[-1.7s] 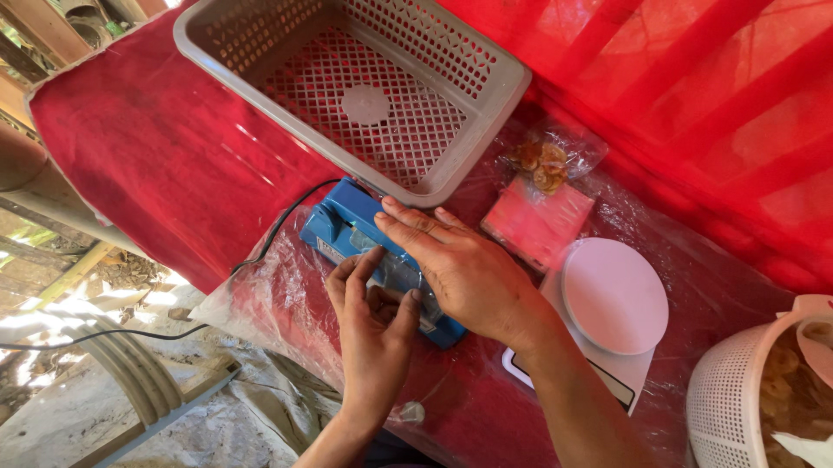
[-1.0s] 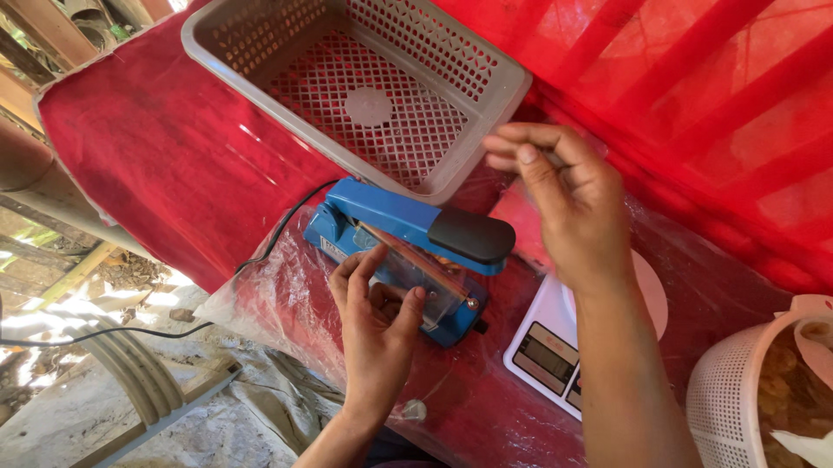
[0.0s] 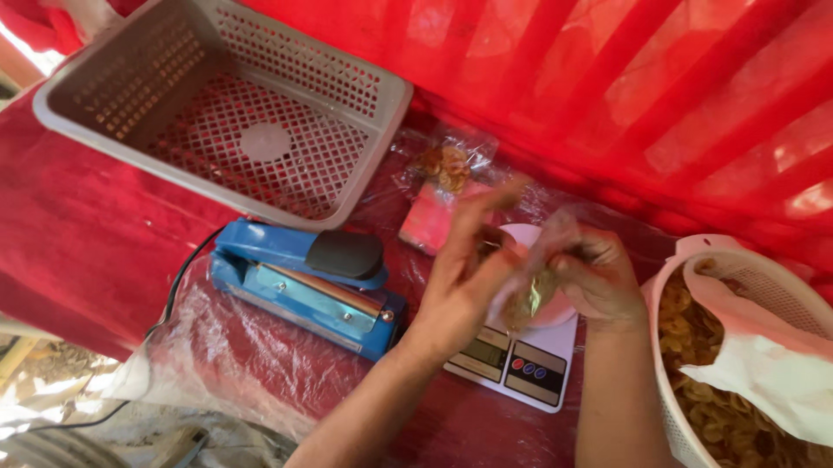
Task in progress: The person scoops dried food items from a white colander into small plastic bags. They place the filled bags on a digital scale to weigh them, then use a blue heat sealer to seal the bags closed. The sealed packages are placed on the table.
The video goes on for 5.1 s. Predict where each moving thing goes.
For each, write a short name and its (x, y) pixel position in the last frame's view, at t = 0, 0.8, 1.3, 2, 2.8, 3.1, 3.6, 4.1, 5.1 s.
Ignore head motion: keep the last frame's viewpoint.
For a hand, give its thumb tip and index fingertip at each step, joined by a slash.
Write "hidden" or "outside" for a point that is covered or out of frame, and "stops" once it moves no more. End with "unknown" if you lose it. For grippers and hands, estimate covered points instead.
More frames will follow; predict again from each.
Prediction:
small clear plastic bag of dried chips: (531, 283) (532, 229) (525, 227) (521, 227) (533, 236) (533, 231) (522, 228) (528, 228) (527, 248)
left hand: (511, 259)/(511, 193) (516, 221)/(525, 207) (514, 213)/(516, 206) (510, 211)/(518, 205) (511, 222)/(515, 213) (506, 220)/(508, 210) (527, 232)/(525, 213) (506, 211)/(518, 208) (495, 224)/(468, 179)
right hand: (560, 262)/(552, 252) (549, 234)/(530, 219) (540, 227)/(523, 209) (540, 223)/(519, 217) (530, 234)/(530, 215) (530, 225)/(524, 212) (555, 230)/(545, 215) (568, 219)/(549, 216) (564, 226)/(542, 218)

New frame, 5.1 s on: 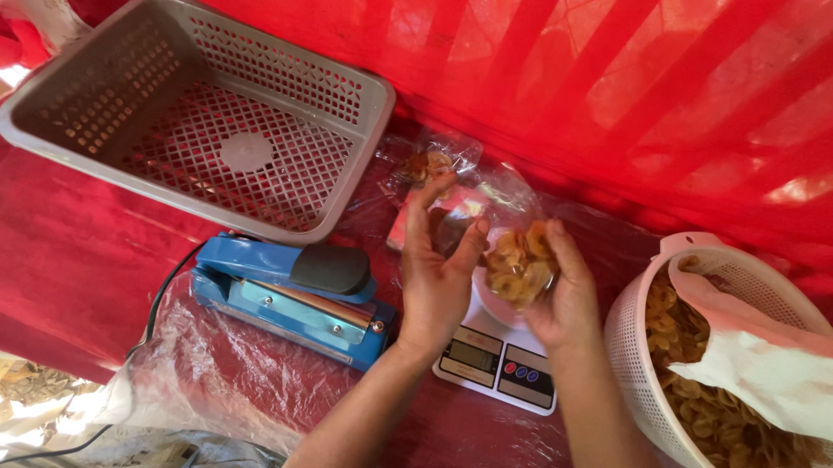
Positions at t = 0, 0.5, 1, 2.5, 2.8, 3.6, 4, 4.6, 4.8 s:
small clear plastic bag of dried chips: (514, 250) (478, 276) (382, 307) (307, 323) stops
left hand: (481, 228)/(451, 183) (444, 299)/(455, 243) (371, 329)/(316, 279) (332, 326)/(263, 287) stops
right hand: (550, 227)/(528, 218) (490, 268)/(486, 227) (394, 271)/(380, 256) (347, 206)/(328, 153) (222, 263)/(190, 215) (311, 289)/(261, 267) (316, 293)/(266, 271) stops

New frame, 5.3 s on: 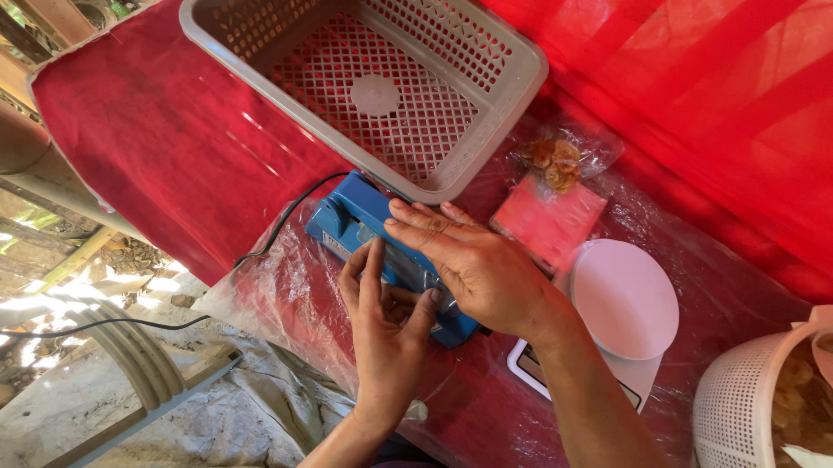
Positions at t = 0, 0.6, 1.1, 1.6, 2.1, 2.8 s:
small clear plastic bag of dried chips: (402, 287) (402, 287) (402, 288) (404, 288) (405, 291) (460, 313)
blue heat sealer with black handle: (396, 254) (396, 254) (396, 254) (397, 254) (399, 257) (412, 247)
left hand: (433, 296)/(376, 237) (433, 296)/(376, 237) (433, 296)/(378, 238) (434, 296)/(377, 238) (434, 297)/(380, 240) (490, 319)/(433, 255)
right hand: (433, 263)/(392, 225) (432, 262)/(393, 226) (432, 261)/(392, 225) (432, 261)/(392, 225) (433, 261)/(393, 226) (547, 221)/(538, 189)

